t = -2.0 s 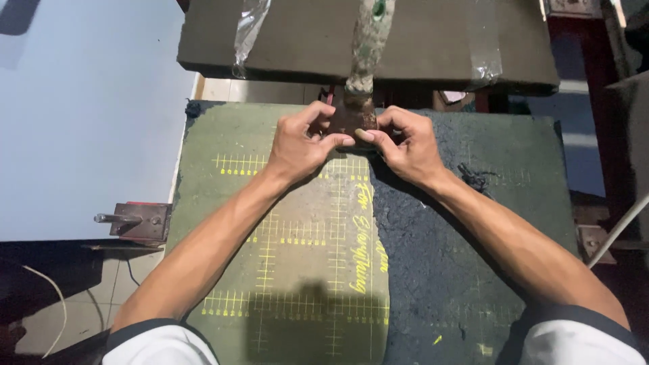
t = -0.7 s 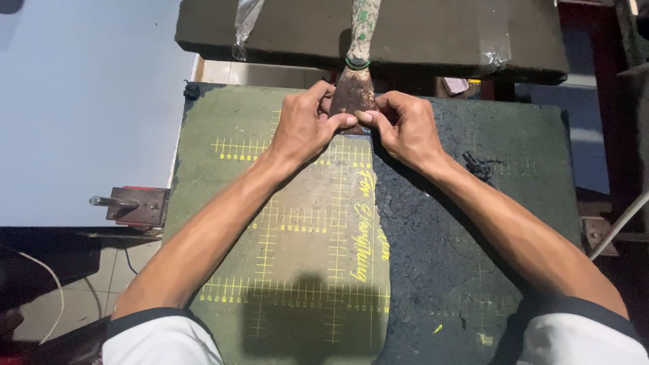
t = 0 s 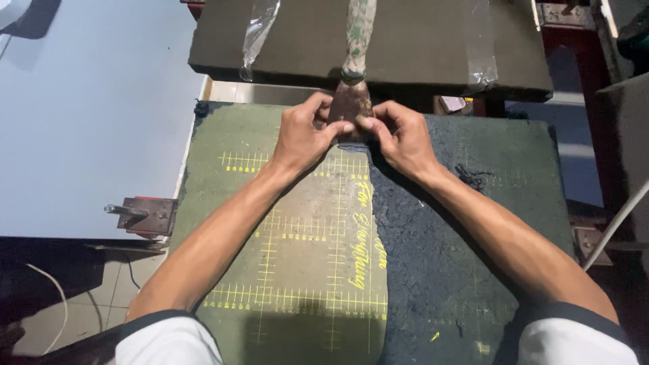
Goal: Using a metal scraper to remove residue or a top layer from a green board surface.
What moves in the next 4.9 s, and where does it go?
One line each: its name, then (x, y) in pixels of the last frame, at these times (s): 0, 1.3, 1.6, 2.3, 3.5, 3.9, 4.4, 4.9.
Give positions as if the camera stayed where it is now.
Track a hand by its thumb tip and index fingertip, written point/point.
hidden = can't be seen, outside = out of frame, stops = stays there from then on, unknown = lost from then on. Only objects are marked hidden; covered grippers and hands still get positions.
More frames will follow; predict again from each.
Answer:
metal scraper with paint-speckled white and green handle: (353, 73) (352, 78) (353, 78) (350, 76) (353, 81) (351, 78) (352, 77) (350, 57)
left hand: (353, 127)/(339, 110) (350, 135)/(336, 116) (350, 134)/(336, 115) (348, 130)/(335, 113) (349, 136)/(336, 116) (354, 131)/(331, 120) (354, 130)/(333, 117) (334, 105)/(328, 90)
right hand: (360, 119)/(364, 121) (357, 127)/(367, 128) (357, 126)/(367, 127) (356, 124)/(365, 123) (359, 129)/(369, 128) (358, 122)/(372, 128) (360, 122)/(370, 127) (370, 110)/(366, 109)

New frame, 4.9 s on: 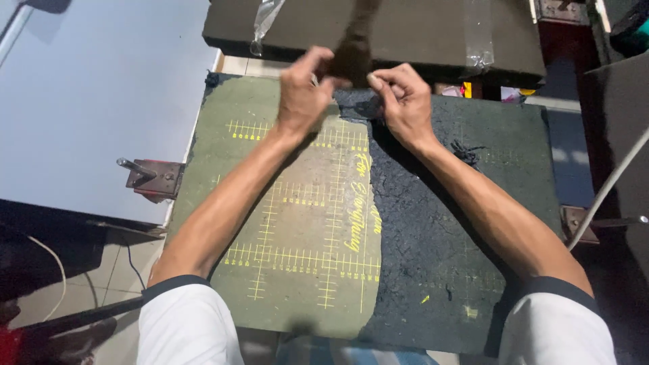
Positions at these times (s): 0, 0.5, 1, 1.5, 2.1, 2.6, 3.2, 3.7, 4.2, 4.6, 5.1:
metal scraper with paint-speckled white and green handle: (357, 28) (377, 70) (399, 177) (415, 214) (408, 218) (406, 219) (385, 198) (352, 169) (341, 165) stops
left hand: (340, 75)/(335, 59) (333, 81)/(344, 77) (329, 157)/(338, 103) (291, 295)/(281, 237) (329, 309)/(321, 240) (325, 310)/(321, 249) (347, 201)/(356, 162) (336, 144)/(340, 139) (326, 146)/(342, 131) (329, 133)/(344, 126) (336, 135)/(343, 130)
right hand: (373, 79)/(370, 80) (370, 106)/(381, 67) (376, 136)/(369, 119) (396, 186)/(386, 166) (391, 194)/(375, 177) (391, 194)/(375, 179) (373, 170)/(372, 165) (359, 139)/(358, 139) (360, 136)/(359, 135) stops

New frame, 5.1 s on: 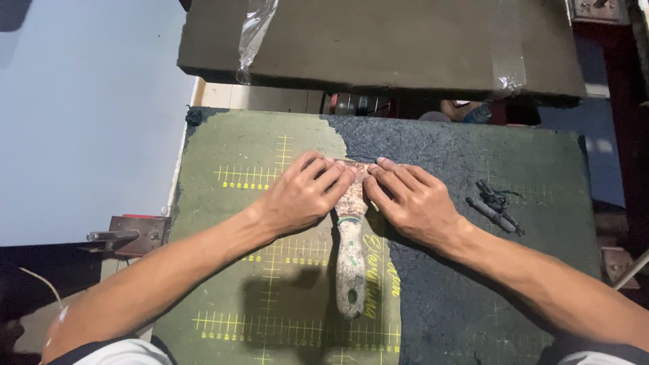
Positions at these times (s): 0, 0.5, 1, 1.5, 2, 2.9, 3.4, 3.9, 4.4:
metal scraper with paint-speckled white and green handle: (350, 222) (350, 216) (361, 193) (366, 188) (350, 221) (347, 214) (357, 200) (362, 158) (357, 214)
left hand: (342, 182)/(349, 174) (342, 178)/(352, 169) (346, 160)/(355, 156) (346, 149)/(352, 152) (341, 179)/(342, 182) (341, 173)/(340, 177) (343, 166)/(343, 170) (338, 142)/(335, 140) (345, 175)/(347, 179)
right hand: (371, 186)/(371, 182) (375, 185)/(370, 180) (379, 166)/(379, 170) (380, 149)/(376, 153) (374, 187)/(370, 186) (374, 183)/(371, 180) (379, 172)/(377, 173) (378, 148)/(381, 148) (382, 176)/(388, 182)

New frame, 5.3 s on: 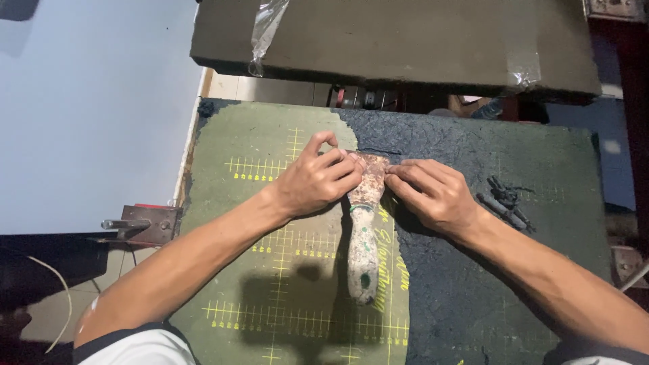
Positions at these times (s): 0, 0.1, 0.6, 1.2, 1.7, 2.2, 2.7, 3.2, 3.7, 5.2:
metal scraper with paint-speckled white and green handle: (363, 209) (365, 209) (374, 202) (370, 212) (369, 206) (370, 195) (378, 158) (368, 207) (369, 210) (377, 159)
left hand: (356, 166)/(358, 168) (358, 166)/(359, 169) (363, 164)/(362, 165) (359, 171)/(359, 172) (360, 165)/(360, 168) (361, 158)/(358, 164) (360, 148)/(360, 149) (358, 161)/(357, 166) (356, 170)/(356, 173) (359, 145)/(360, 150)
right hand: (393, 184)/(392, 183) (392, 184)/(391, 183) (397, 174)/(393, 175) (394, 182)/(394, 183) (394, 181)/(391, 177) (396, 167)/(393, 172) (401, 144)/(393, 150) (389, 162)/(386, 170) (393, 183)/(391, 182) (404, 148)/(394, 154)

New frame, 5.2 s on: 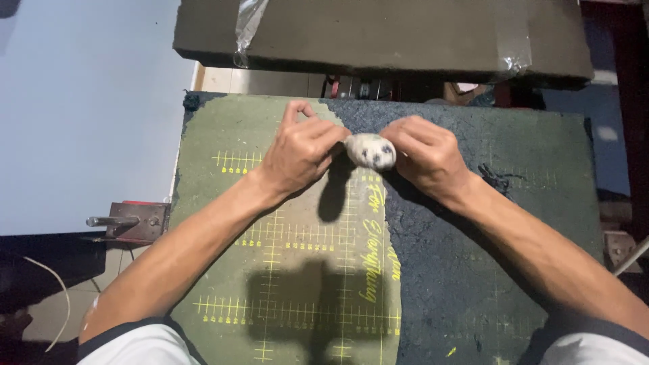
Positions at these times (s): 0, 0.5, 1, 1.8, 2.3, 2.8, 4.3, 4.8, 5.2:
metal scraper with paint-speckled white and green handle: (365, 148) (352, 181) (356, 208) (361, 195) (358, 192) (358, 190) (365, 82) (365, 71) (366, 72)
left hand: (345, 134)/(347, 140) (345, 137)/(343, 138) (347, 161)/(349, 162) (348, 158)/(348, 162) (351, 153)/(348, 158) (349, 151)/(346, 158) (338, 128)/(346, 104) (335, 125)/(338, 106) (336, 127)/(337, 109)
right hand: (392, 136)/(382, 143) (383, 150)/(386, 145) (383, 170)/(382, 169) (381, 162)/(383, 163) (377, 158)/(379, 160) (378, 155)/(381, 159) (352, 140)/(371, 126) (339, 126)/(359, 118) (346, 133)/(364, 123)

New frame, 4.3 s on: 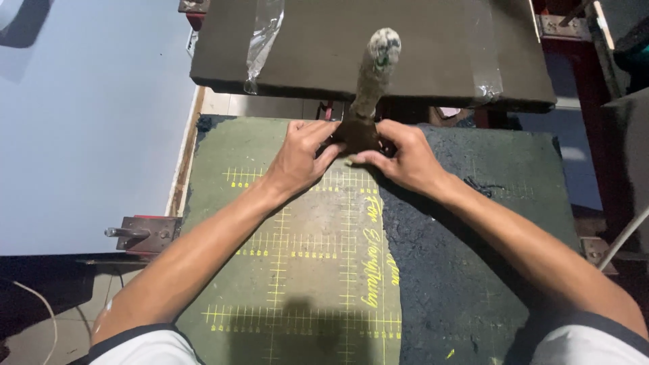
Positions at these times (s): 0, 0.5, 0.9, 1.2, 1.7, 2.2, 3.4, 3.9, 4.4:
metal scraper with paint-speckled white and green handle: (363, 107) (363, 98) (364, 99) (361, 93) (357, 93) (357, 91) (364, 88) (363, 94) (360, 91)
left hand: (339, 147)/(346, 126) (337, 144)/(339, 128) (337, 146)/(338, 130) (341, 151)/(339, 131) (342, 151)/(340, 137) (349, 133)/(346, 132) (356, 135)/(348, 133) (352, 139)/(349, 137) (350, 137)/(344, 137)
right hand: (353, 157)/(369, 144) (342, 145)/(359, 137) (348, 151)/(363, 142) (353, 146)/(369, 139) (352, 143)/(370, 136) (351, 139)/(369, 135) (354, 141)/(370, 145) (360, 155)/(372, 144) (360, 151)/(375, 142)

